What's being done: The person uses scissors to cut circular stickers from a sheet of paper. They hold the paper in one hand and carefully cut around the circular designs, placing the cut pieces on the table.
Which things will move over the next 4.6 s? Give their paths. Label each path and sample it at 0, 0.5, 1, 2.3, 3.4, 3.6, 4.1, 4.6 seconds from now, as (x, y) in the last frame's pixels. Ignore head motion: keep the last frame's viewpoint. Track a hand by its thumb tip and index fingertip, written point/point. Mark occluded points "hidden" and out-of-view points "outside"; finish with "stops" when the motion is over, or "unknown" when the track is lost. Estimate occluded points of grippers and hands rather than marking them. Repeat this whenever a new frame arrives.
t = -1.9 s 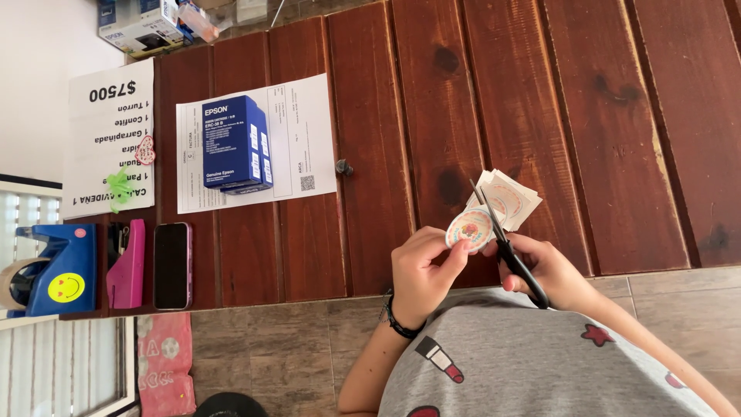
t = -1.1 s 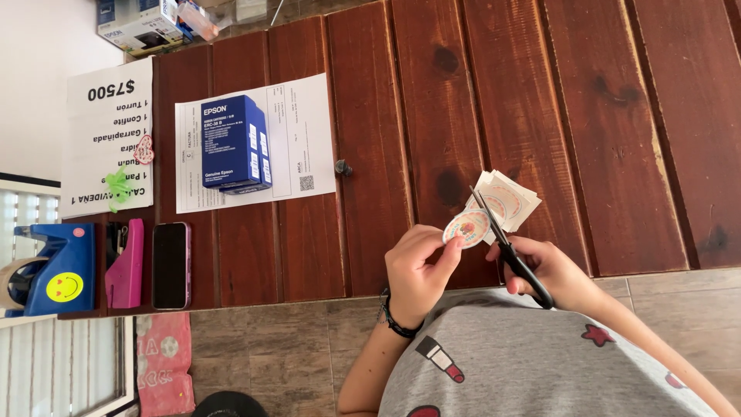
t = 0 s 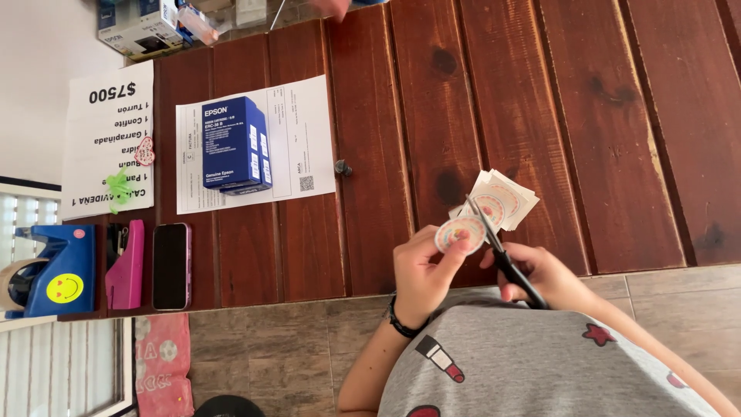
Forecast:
black-handled scissors: (498, 247) (497, 246) (497, 244) (498, 248) (499, 249) (498, 249) (499, 236) (477, 244)
round printed sticker: (460, 236) (462, 237) (469, 244) (465, 241) (461, 240) (461, 240) (446, 239) (431, 240)
left hand: (468, 239)/(459, 257) (468, 239)/(463, 262) (478, 243)/(464, 268) (472, 244)/(453, 270) (465, 243)/(448, 267) (466, 242)/(448, 266) (450, 242)/(444, 263) (437, 244)/(439, 263)
right hand: (500, 301)/(487, 269) (503, 299)/(486, 271) (497, 294)/(487, 264) (498, 291)/(494, 270) (501, 295)/(490, 267) (501, 296)/(491, 270) (505, 277)/(490, 261) (488, 289)/(460, 263)

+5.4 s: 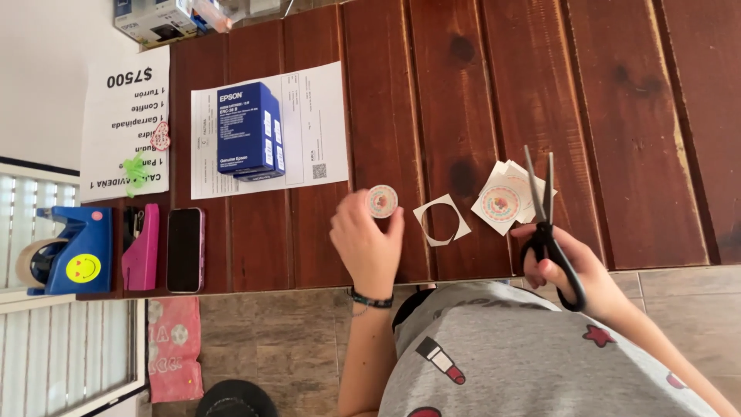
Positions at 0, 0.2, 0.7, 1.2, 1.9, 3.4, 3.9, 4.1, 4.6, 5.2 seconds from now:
black-handled scissors: (543, 227) (564, 226) (618, 234) (628, 226) (594, 216) (505, 240) stops
white paper offcut with round hole: (441, 220) (443, 219) (435, 139) (459, 153) stops
round printed sticker: (499, 204) (499, 204) (499, 204) (498, 204) (521, 250) (473, 229) (471, 229) (470, 229) (466, 229) (463, 229)
left hand: (398, 209)/(366, 194) (456, 243)/(443, 238) (456, 178)/(450, 149) (499, 228)/(465, 208) (506, 254)/(498, 246) (476, 236)/(464, 261) (472, 236)/(463, 259) (469, 236)/(461, 259) (464, 232)/(459, 258) (462, 233)/(454, 259)
right hand: (540, 263)/(515, 235) (560, 261)/(533, 236) (608, 266)/(577, 237) (621, 259)/(588, 233) (549, 249)/(566, 218) (499, 285)/(491, 261) (498, 287)/(490, 255) (495, 287)/(488, 252) (497, 287)/(487, 252) (503, 289)/(493, 255)

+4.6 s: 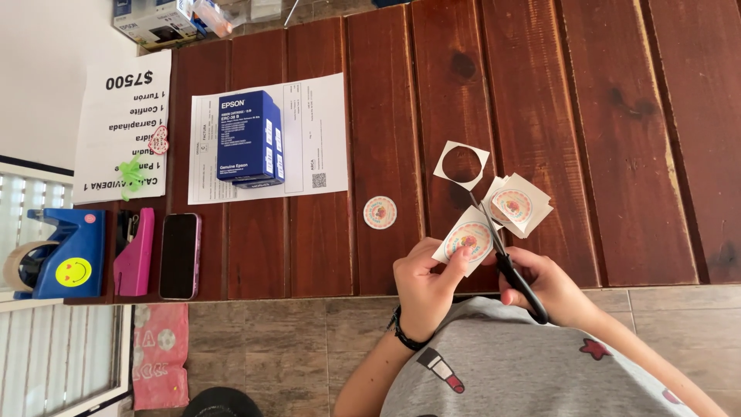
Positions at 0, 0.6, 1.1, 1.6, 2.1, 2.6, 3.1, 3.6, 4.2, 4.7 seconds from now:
round printed sticker: (469, 242) (467, 242) (464, 244) (463, 245) (465, 246) (463, 249) (449, 241) (453, 236) (482, 240) (482, 242)
left hand: (466, 245)/(460, 271) (465, 245)/(456, 272) (461, 247)/(453, 273) (458, 251)/(450, 273) (460, 251)/(450, 276) (458, 252)/(449, 277) (465, 246)/(474, 257) (462, 241)/(464, 253) (490, 248)/(488, 263) (491, 247)/(467, 277)
right hand: (497, 300)/(486, 265) (503, 302)/(492, 268) (509, 307)/(492, 270) (515, 308)/(495, 271) (521, 304)/(498, 270) (516, 303)/(501, 276) (500, 309)/(480, 273) (519, 307)/(482, 276) (503, 289)/(490, 264) (495, 281)/(497, 270)

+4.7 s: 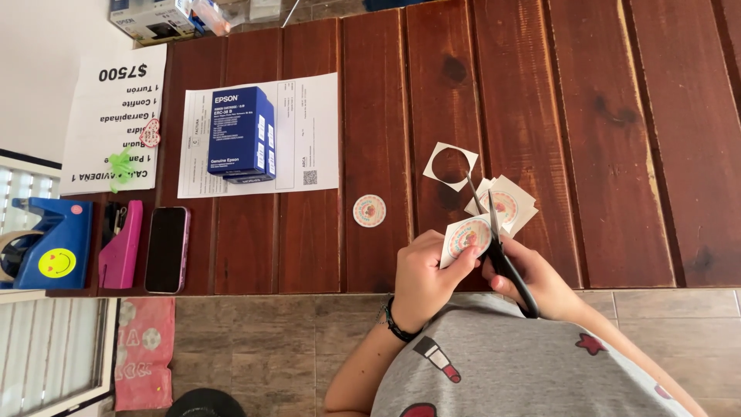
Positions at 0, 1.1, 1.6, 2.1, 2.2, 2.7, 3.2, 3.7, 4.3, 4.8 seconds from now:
black-handled scissors: (494, 242) (496, 251) (501, 260) (505, 266) (505, 267) (508, 270) (512, 268) (517, 270) (514, 269) (480, 270)
round printed sticker: (469, 239) (464, 248) (465, 257) (466, 262) (465, 263) (463, 267) (461, 265) (463, 269) (459, 269) (436, 242)
left hand: (478, 243)/(454, 272) (469, 253)/(430, 284) (470, 265)/(444, 288) (467, 274)/(461, 288) (467, 275)/(459, 289) (465, 279)/(459, 292) (461, 277)/(454, 293) (463, 280)/(456, 294) (457, 283)/(450, 295) (443, 250)/(454, 268)
right hand: (482, 279)/(484, 268) (492, 294)/(496, 282) (500, 304)/(500, 287) (518, 311)/(495, 287) (521, 312)/(495, 287) (526, 313)/(500, 289) (528, 307)/(506, 286) (534, 309)/(509, 285) (533, 309)/(506, 282) (475, 314)/(461, 281)

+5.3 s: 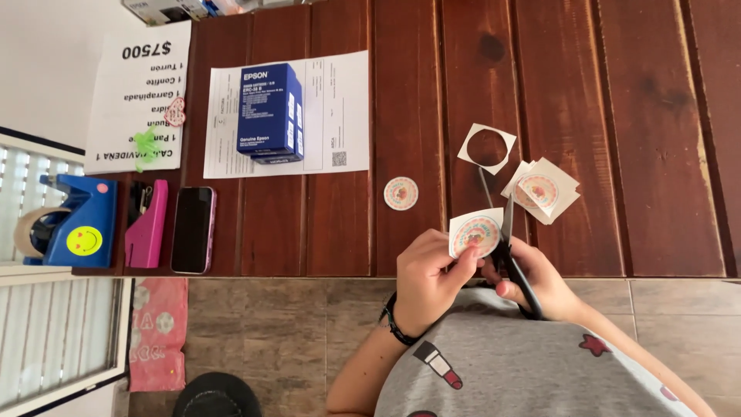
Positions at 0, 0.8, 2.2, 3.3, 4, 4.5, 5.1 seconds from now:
black-handled scissors: (504, 246) (508, 247) (510, 247) (514, 244) (501, 237) (493, 251) (489, 251)
round printed sticker: (476, 235) (475, 238) (471, 241) (466, 242) (454, 220) (452, 225) (459, 234)
left hand: (479, 243)/(475, 264) (478, 243)/(448, 275) (471, 248)/(449, 273) (461, 250)/(454, 272) (457, 236)/(453, 238) (459, 227)/(473, 240) (470, 236)/(465, 256)
right hand: (494, 293)/(484, 270) (501, 292)/(506, 275) (517, 291)/(509, 271) (517, 285)/(503, 263) (503, 275)/(489, 252) (487, 287)/(479, 261) (489, 297)/(475, 269)

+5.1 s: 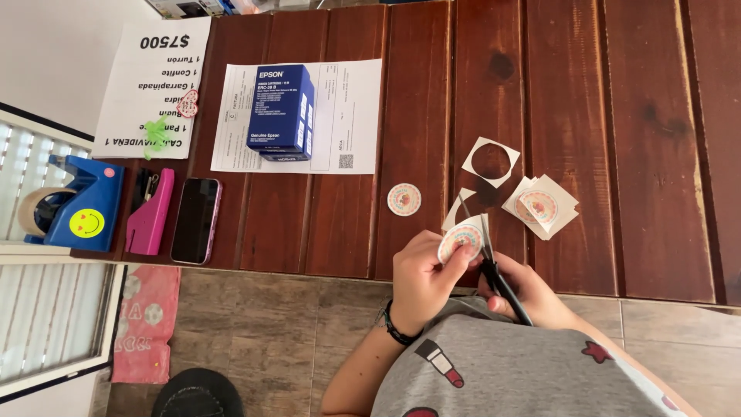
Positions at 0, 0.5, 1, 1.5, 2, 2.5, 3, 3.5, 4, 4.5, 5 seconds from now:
black-handled scissors: (489, 262) (493, 255) (493, 253) (495, 256) (496, 262) (500, 267) (503, 269) (508, 270) (512, 270) (500, 263) (497, 268)
round printed sticker: (461, 242) (468, 248) (469, 246) (466, 249) (465, 252) (464, 256) (463, 260) (461, 262) (463, 262) (466, 241) (466, 242)
left hand: (471, 245)/(466, 264) (478, 248)/(466, 270) (478, 246)/(465, 270) (474, 251)/(470, 270) (475, 256)/(468, 276) (470, 265)/(462, 280) (470, 268)/(456, 285) (469, 270)/(461, 287) (469, 269)/(459, 287) (483, 249)/(464, 273) (468, 246)/(449, 277)
right hand: (486, 307)/(473, 279) (483, 296)/(482, 281) (484, 294)/(487, 281) (487, 298)/(492, 287) (492, 301)/(495, 289) (497, 306)/(498, 290) (502, 311)/(497, 291) (516, 310)/(499, 288) (522, 309)/(503, 285) (491, 303)/(485, 275) (483, 305)/(481, 277)

